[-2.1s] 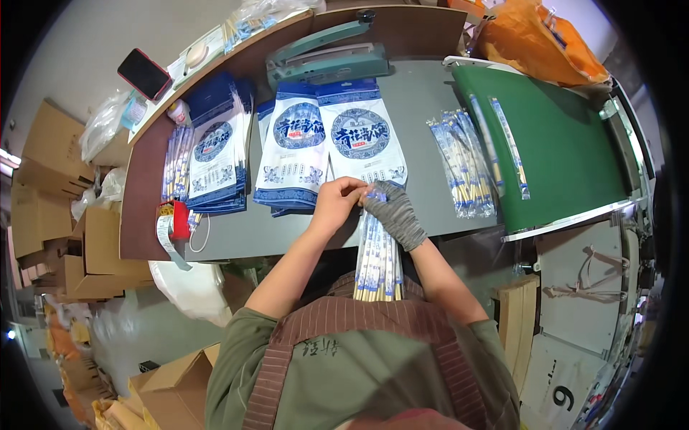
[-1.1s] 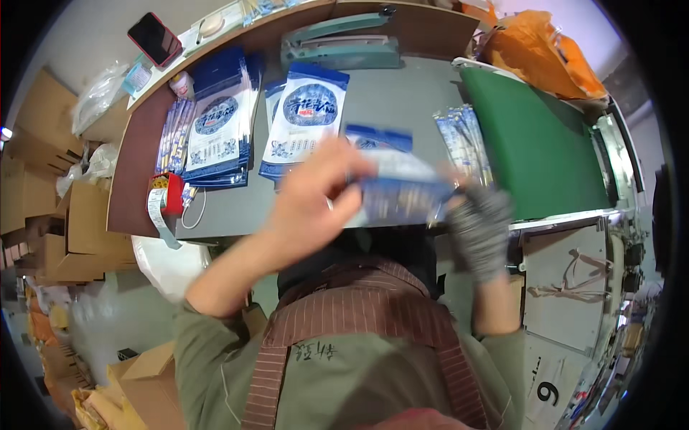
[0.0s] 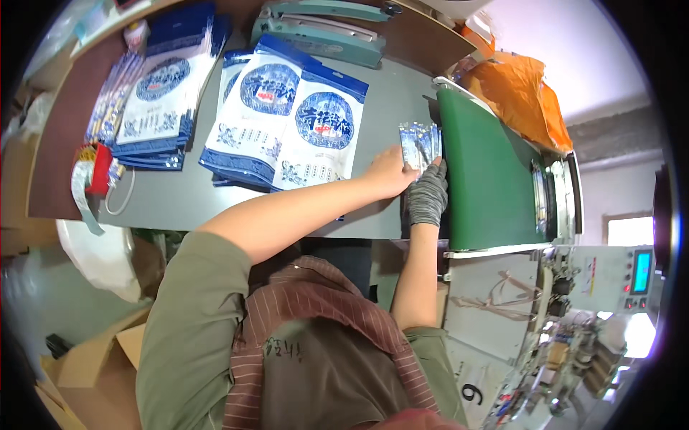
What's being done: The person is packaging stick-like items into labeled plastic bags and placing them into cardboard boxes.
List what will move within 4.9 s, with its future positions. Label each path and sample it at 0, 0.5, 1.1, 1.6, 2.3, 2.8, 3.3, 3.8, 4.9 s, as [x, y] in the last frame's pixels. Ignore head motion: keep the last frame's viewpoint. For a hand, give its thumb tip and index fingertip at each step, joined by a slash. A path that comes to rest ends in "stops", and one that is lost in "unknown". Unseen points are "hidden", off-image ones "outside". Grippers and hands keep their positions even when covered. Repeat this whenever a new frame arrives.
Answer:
blue and white printed plastic bag: [159, 86] [159, 86] [159, 86] [159, 86] [148, 92] [320, 108] [373, 142] [368, 150] [470, 149]
bundle of wrapped chopsticks: [420, 161] [414, 170] [439, 143] [351, 239] [330, 240] [346, 253] [347, 245] [341, 247] [468, 144]
left hand: [417, 171]/[404, 152] [426, 149]/[397, 133] [432, 175]/[425, 106] [306, 235]/[305, 221] [144, 128]/[141, 128] [345, 190]/[355, 181] [351, 182]/[351, 176] [339, 194]/[345, 180] [474, 103]/[467, 95]
right hand: [406, 170]/[436, 157] [422, 162]/[421, 159] [433, 140]/[464, 102] [359, 190]/[349, 191] [335, 186]/[327, 188] [361, 206]/[356, 200] [356, 189]/[352, 191] [350, 190]/[348, 191] [534, 204]/[533, 167]

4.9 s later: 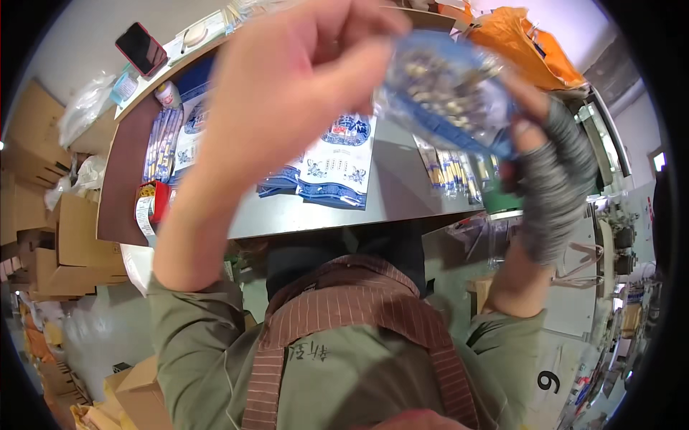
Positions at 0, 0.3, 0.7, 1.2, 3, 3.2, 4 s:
blue and white printed plastic bag: [444, 95] [402, 90] [360, 76] [354, 120] [246, 374] hidden hidden
bundle of wrapped chopsticks: [452, 170] [452, 170] [452, 170] [452, 170] hidden hidden [428, 142]
left hand: [391, 46]/[397, 46] outside/[355, 4] [311, 66]/[313, 57] [332, 163]/[340, 151] [234, 356]/[238, 369] [182, 391]/[183, 393] [430, 133]/[403, 106]
right hand: [516, 116]/[503, 84] [460, 17]/[442, 7] [403, 84]/[388, 64] [417, 169]/[397, 162] [250, 247]/[235, 223] [329, 231]/[324, 224] [443, 206]/[459, 188]

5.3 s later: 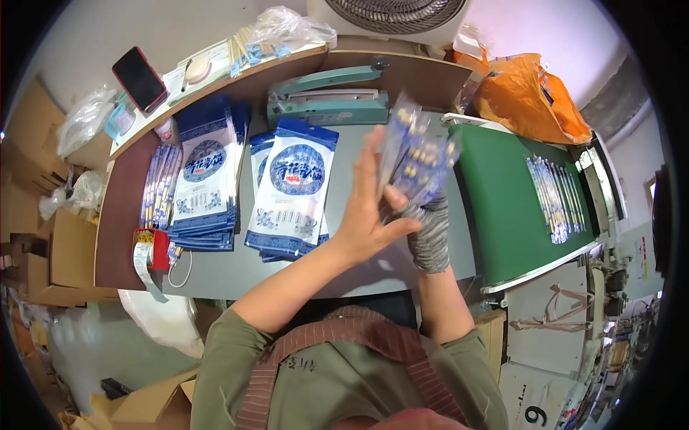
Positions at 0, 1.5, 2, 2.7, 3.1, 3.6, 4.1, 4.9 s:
blue and white printed plastic bag: [203, 168] [203, 175] [273, 206] [278, 243] [270, 256] [373, 253] [380, 252] [321, 160]
bundle of wrapped chopsticks: [415, 167] [339, 294] [371, 302] [356, 296] [349, 309] [364, 329] [379, 320] hidden
left hand: [416, 222]/[366, 140] [197, 222]/[192, 222] [330, 217]/[323, 221] [328, 263]/[326, 240] [324, 267]/[324, 256] [342, 314]/[349, 294] [348, 305]/[361, 295] [260, 203]/[278, 178]
right hand: [389, 191]/[402, 150] [333, 249]/[332, 248] [375, 260]/[370, 258] [343, 244]/[338, 249] [326, 265]/[333, 257] [375, 334]/[378, 316] [408, 297]/[408, 279] [376, 191]/[362, 170]

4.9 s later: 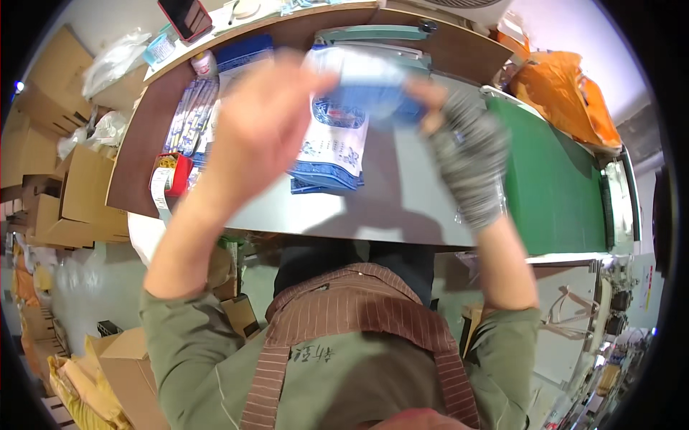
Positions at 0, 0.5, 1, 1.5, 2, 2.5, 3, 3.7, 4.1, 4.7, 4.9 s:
blue and white printed plastic bag: [368, 86] [329, 106] [289, 283] [183, 397] [230, 362] hidden hidden hidden hidden hidden hidden
blue and white printed plastic bag: [334, 127] [334, 127] [238, 261] [185, 358] hidden hidden hidden hidden hidden hidden hidden
bundle of wrapped chopsticks: [482, 176] [482, 176] [482, 176] [482, 176] [482, 176] [482, 176] [475, 173] [402, 164] [392, 157] [410, 127] [422, 147]
left hand: [305, 107]/[330, 81] [306, 137]/[308, 131] [357, 354]/[357, 335] [174, 401]/[174, 385] [223, 361]/[232, 361] [130, 390]/[124, 394] [477, 177]/[450, 142] [384, 132]/[356, 113] [402, 133]/[396, 133] [415, 166]/[387, 97] [414, 205]/[413, 194]
right hand: [423, 117]/[412, 95] [390, 163]/[380, 164] [317, 246]/[307, 249] [163, 375]/[137, 350] [211, 241]/[203, 210] [461, 236]/[471, 228] [467, 215]/[492, 202] [474, 180]/[494, 185] [391, 144]/[404, 132] [395, 140]/[425, 81] [392, 147]/[435, 82]

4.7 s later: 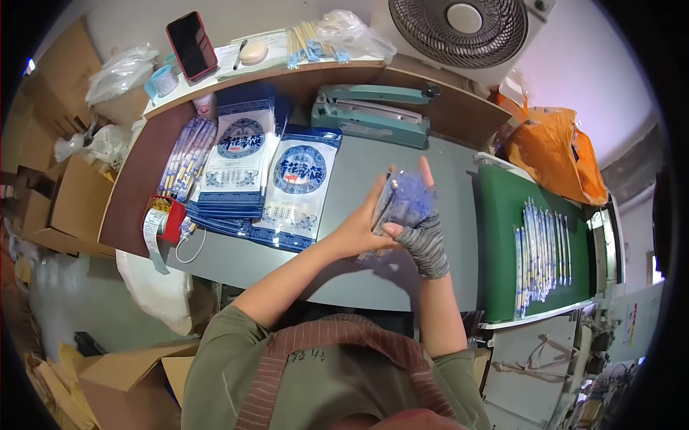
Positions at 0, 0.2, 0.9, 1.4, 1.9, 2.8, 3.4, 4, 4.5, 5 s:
blue and white printed plastic bag: [238, 148] [238, 148] [240, 178] [247, 218] [282, 207] [355, 220] [359, 222] [377, 247] [373, 268] [396, 189]
bundle of wrapped chopsticks: [401, 206] [410, 227] [354, 294] [352, 303] [392, 325] [397, 330] [365, 320] [369, 335] [361, 349] hidden
left hand: [402, 244]/[382, 173] [397, 281]/[397, 269] [234, 246]/[229, 219] [232, 282]/[229, 274] [332, 243]/[324, 245] [377, 274]/[380, 264] [366, 268]/[367, 264] [350, 323]/[356, 301] [338, 332]/[341, 319] [363, 125]/[374, 128]
right hand: [385, 228]/[421, 162] [383, 238]/[430, 166] [353, 246]/[350, 252] [357, 254]/[352, 259] [417, 284]/[407, 285] [427, 290]/[415, 291] [369, 275]/[369, 272] [379, 331]/[398, 316] [388, 328]/[393, 311] [476, 135]/[457, 128]

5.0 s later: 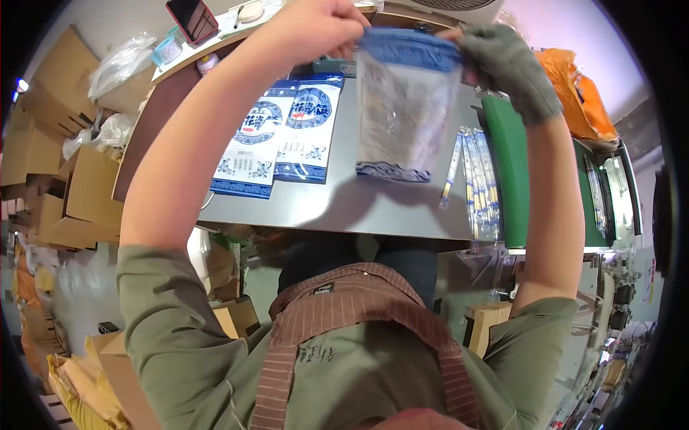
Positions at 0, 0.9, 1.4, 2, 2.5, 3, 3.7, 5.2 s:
blue and white printed plastic bag: [404, 107] [342, 131] stops
blue and white printed plastic bag: [253, 140] [253, 140] [253, 140] [253, 140] [260, 158] [259, 176] [365, 141] [348, 152]
bundle of wrapped chopsticks: [477, 183] [460, 180] [474, 111] [438, 193] [377, 237] [386, 248] [442, 265] [399, 261]
left hand: [358, 34]/[369, 38] [469, 149]/[442, 137] [490, 148]/[450, 97] [442, 231]/[447, 213] [243, 235]/[245, 210] [244, 232]/[250, 217] [401, 202]/[399, 190] [377, 205]/[380, 192]
right hand: [463, 38]/[446, 37] [484, 165]/[502, 170] [457, 128]/[461, 116] [436, 156]/[475, 104] [396, 186]/[391, 187] [409, 197]/[403, 196] [465, 225]/[458, 224] [388, 203]/[384, 201]

